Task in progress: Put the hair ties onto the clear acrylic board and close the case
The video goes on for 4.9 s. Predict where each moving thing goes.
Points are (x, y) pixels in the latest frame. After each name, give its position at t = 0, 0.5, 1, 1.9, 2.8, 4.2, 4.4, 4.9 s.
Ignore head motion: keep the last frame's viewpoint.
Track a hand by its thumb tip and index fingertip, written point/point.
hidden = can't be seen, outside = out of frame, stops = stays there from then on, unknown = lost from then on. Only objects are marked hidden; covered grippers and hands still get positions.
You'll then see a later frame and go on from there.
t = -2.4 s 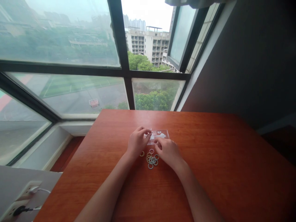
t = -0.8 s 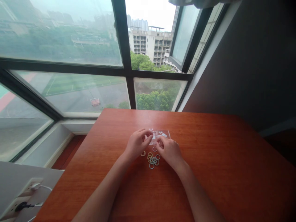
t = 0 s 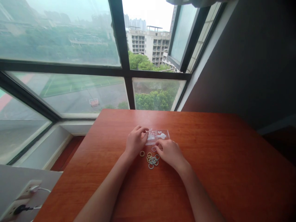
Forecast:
pale pink hair tie: (154, 149) (154, 150) (156, 140) hidden hidden hidden hidden hidden
left hand: (148, 133)/(149, 132) (145, 133)/(147, 133) (154, 141)/(154, 143) (144, 134)/(146, 135) (144, 137)/(146, 137) (153, 143)/(153, 146) (152, 142)/(152, 145) (143, 137)/(145, 136)
right hand: (157, 147)/(156, 147) (156, 148)/(157, 150) (159, 140)/(159, 140) (157, 145)/(156, 145) (157, 155)/(154, 156) (156, 144)/(155, 144) (156, 143)/(155, 143) (159, 158)/(156, 158)

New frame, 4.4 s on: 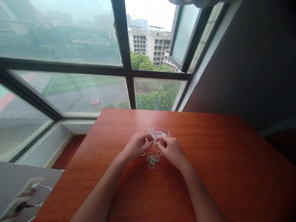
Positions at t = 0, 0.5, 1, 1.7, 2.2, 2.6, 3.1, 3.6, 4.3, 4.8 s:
pale lavender hair tie: (159, 154) (159, 154) (159, 154) (159, 154) (158, 153) (157, 142) hidden hidden hidden hidden
light blue hair tie: (157, 159) (157, 159) (157, 141) hidden hidden hidden hidden hidden hidden hidden
light blue hair tie: (154, 158) (154, 158) (154, 158) (154, 158) (154, 158) (154, 158) (154, 158) (155, 158) (155, 148) (157, 140)
left hand: (152, 142)/(152, 145) (143, 136)/(146, 136) (154, 142)/(155, 142) (145, 138)/(147, 137) (146, 138)/(148, 138) (154, 142)/(155, 144) (146, 138)/(147, 139) (145, 138)/(147, 138) (150, 139)/(151, 141) (149, 140)/(150, 142)
right hand: (157, 143)/(156, 143) (159, 158)/(156, 158) (160, 142)/(159, 143) (160, 148)/(159, 149) (160, 152)/(160, 153) (159, 143)/(158, 144) (158, 147)/(156, 147) (158, 157)/(155, 158) (158, 148)/(156, 148) (158, 144)/(157, 143)

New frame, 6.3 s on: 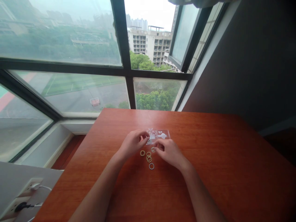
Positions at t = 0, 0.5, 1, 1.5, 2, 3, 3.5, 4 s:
mint green hair tie: (153, 150) (155, 143) (149, 141) (149, 141) (149, 141) (149, 141) hidden hidden
pale green hair tie: (154, 150) (155, 144) (157, 155) (157, 156) (156, 142) hidden hidden hidden
light blue hair tie: (152, 166) (152, 166) (152, 166) (152, 166) (152, 166) (153, 166) (155, 142) (152, 141)
left hand: (147, 139)/(149, 140) (153, 143)/(154, 145) (148, 140)/(150, 142) (145, 137)/(146, 139) (154, 143)/(154, 146) (145, 137)/(147, 138) (153, 142)/(154, 144) (146, 139)/(147, 140)
right hand: (157, 149)/(155, 149) (158, 144)/(156, 144) (159, 145)/(157, 145) (159, 154)/(157, 156) (158, 142)/(157, 144) (157, 162)/(155, 165) (157, 143)/(157, 143) (154, 146)/(152, 146)

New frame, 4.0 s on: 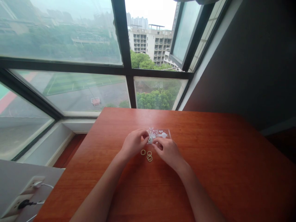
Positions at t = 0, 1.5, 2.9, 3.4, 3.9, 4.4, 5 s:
yellow hair tie: (143, 152) hidden (160, 150) (159, 148) (157, 140) hidden hidden
pale yellow hair tie: (149, 153) (155, 150) (155, 150) (155, 150) (155, 150) (155, 150) (156, 146)
yellow hair tie: (149, 157) (158, 154) stops
yellow hair tie: (150, 158) (159, 157) stops
left hand: (147, 138)/(148, 140) (147, 138)/(149, 139) (150, 138)/(153, 139) (152, 139)/(154, 140) (154, 140)/(155, 142) (151, 137)/(152, 138) (153, 139)/(154, 139)
right hand: (154, 145)/(153, 145) (157, 148)/(155, 149) (162, 149)/(161, 151) (161, 146)/(161, 148) (160, 141)/(159, 140) (157, 149)/(159, 150) (159, 145)/(158, 145)

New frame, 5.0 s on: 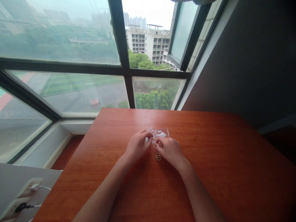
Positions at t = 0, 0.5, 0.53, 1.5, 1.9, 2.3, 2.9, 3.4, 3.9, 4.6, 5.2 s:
yellow hair tie: (158, 155) (158, 155) (158, 155) (156, 156) (157, 147) (157, 141) hidden hidden hidden hidden hidden
yellow hair tie: (159, 158) (159, 158) (159, 158) (158, 158) (156, 191) (156, 191) (156, 191) (156, 191) (156, 191) (156, 160) (155, 140)
right hand: (157, 145)/(157, 145) (159, 140)/(158, 139) (159, 140)/(158, 139) (159, 155)/(159, 157) (159, 146)/(158, 147) (160, 140)/(159, 140) (157, 175)/(157, 171) (155, 180)/(155, 173) (159, 174)/(157, 176) (156, 149)/(157, 150) (158, 138)/(157, 139)

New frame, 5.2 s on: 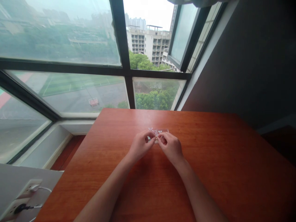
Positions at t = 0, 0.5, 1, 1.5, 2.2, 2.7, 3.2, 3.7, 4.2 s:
left hand: (154, 139)/(155, 141) (154, 139)/(154, 140) (151, 143)/(150, 127) (153, 142)/(151, 127) (152, 145)/(152, 129) unknown
right hand: (159, 138)/(158, 139) (170, 136)/(171, 135) (168, 137)/(168, 133) (155, 142)/(154, 133) (156, 143)/(152, 137) (159, 137)/(159, 139) (159, 139)/(159, 133) (156, 145)/(154, 134) (155, 145)/(154, 134)

